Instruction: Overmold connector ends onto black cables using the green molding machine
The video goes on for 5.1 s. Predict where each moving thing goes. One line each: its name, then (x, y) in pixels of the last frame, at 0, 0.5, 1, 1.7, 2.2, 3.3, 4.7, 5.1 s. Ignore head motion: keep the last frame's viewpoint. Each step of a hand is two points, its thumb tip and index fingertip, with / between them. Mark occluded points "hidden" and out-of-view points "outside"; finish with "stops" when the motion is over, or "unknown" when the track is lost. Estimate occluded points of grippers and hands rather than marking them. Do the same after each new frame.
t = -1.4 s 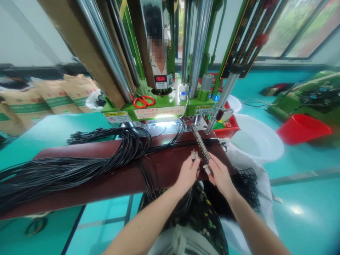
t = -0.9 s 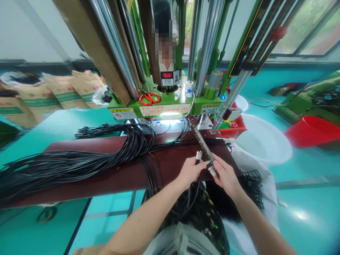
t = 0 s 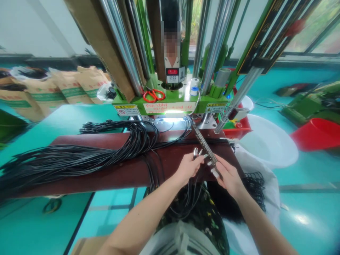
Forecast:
metal connector holder bar: (206, 149) (203, 150) (204, 151) (202, 151) (200, 153) (199, 155) (202, 158) (203, 158)
bunch of black cables: (191, 198) (190, 198) (191, 197) (189, 196) (189, 196) (188, 196) (191, 188) (195, 186)
left hand: (205, 155)/(202, 162) (203, 155)/(201, 162) (203, 153)/(196, 165) (182, 142)/(184, 153) (194, 151)/(190, 158) (187, 150)/(184, 163) (188, 152)/(188, 154) (204, 150)/(198, 141)
right hand: (215, 161)/(212, 155) (212, 163)/(209, 155) (214, 163)/(209, 157) (212, 163)/(208, 157) (212, 164)/(207, 159) (211, 166)/(206, 159) (213, 164)/(210, 163) (224, 140)/(218, 138)

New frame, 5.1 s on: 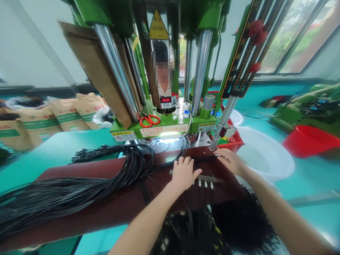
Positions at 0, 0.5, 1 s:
right hand: (218, 157)/(213, 155) (226, 155)/(221, 156) (220, 157)/(218, 157)

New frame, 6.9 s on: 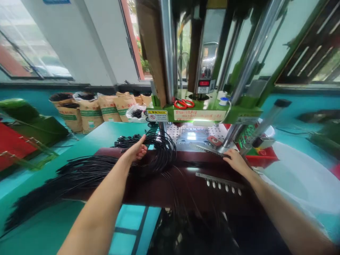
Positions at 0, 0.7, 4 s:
metal connector holder bar: (220, 181) (217, 174) hidden
bunch of black cables: (212, 216) (223, 214) (200, 142)
left hand: (147, 136)/(146, 147) (223, 245)/(208, 223) (191, 134)/(191, 132)
right hand: (225, 157)/(222, 156) (243, 177)/(237, 177) (203, 133)/(200, 132)

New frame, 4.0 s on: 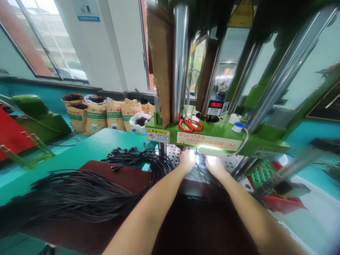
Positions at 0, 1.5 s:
left hand: (194, 156)/(194, 154) (200, 159)/(201, 151)
right hand: (208, 158)/(205, 155) (200, 160)/(200, 154)

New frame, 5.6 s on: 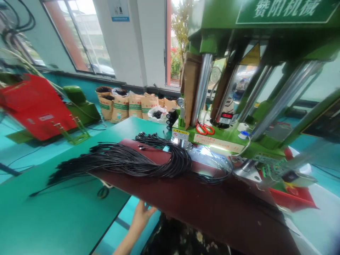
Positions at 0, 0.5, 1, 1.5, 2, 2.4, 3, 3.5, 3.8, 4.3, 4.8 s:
metal connector holder bar: hidden hidden hidden (240, 181) (240, 181) (240, 181) (240, 181) (236, 176) (229, 181) (260, 203) (256, 201)
bunch of black cables: (236, 188) (236, 188) (236, 188) (240, 200) (250, 199) (234, 239) (236, 235) (226, 211) (223, 212) (237, 227) (239, 230)
left hand: (158, 203)/(152, 196) (160, 201)/(152, 187) outside/(233, 241) (252, 207)/(246, 197) (262, 204)/(254, 206) (229, 250)/(219, 250) (255, 231)/(252, 242) (239, 199)/(235, 208) (239, 203)/(232, 206) (262, 229)/(254, 232) (265, 231)/(256, 233)

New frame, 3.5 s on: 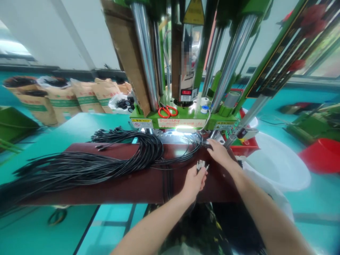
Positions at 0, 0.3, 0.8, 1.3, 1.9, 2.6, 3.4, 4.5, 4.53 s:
metal connector holder bar: (206, 145) (201, 151) (223, 161) (221, 161) (219, 164) (214, 163) (210, 164) stops
bunch of black cables: (198, 178) (196, 180) (207, 188) (208, 190) (200, 200) (201, 209) (197, 208) (193, 206) (193, 206)
left hand: (206, 165)/(205, 173) (207, 168)/(203, 172) (225, 181)/(219, 185) (227, 182)/(221, 185) (215, 171)/(208, 173) (221, 180)/(213, 182) (215, 172)/(213, 181) (209, 172)/(204, 177) (209, 172)/(204, 177)
right hand: (209, 148)/(205, 142) (210, 159)/(207, 157) (232, 174)/(225, 175) (230, 174)/(222, 168) (228, 174)/(223, 166) (223, 176)/(218, 168) (222, 178)/(216, 170) stops

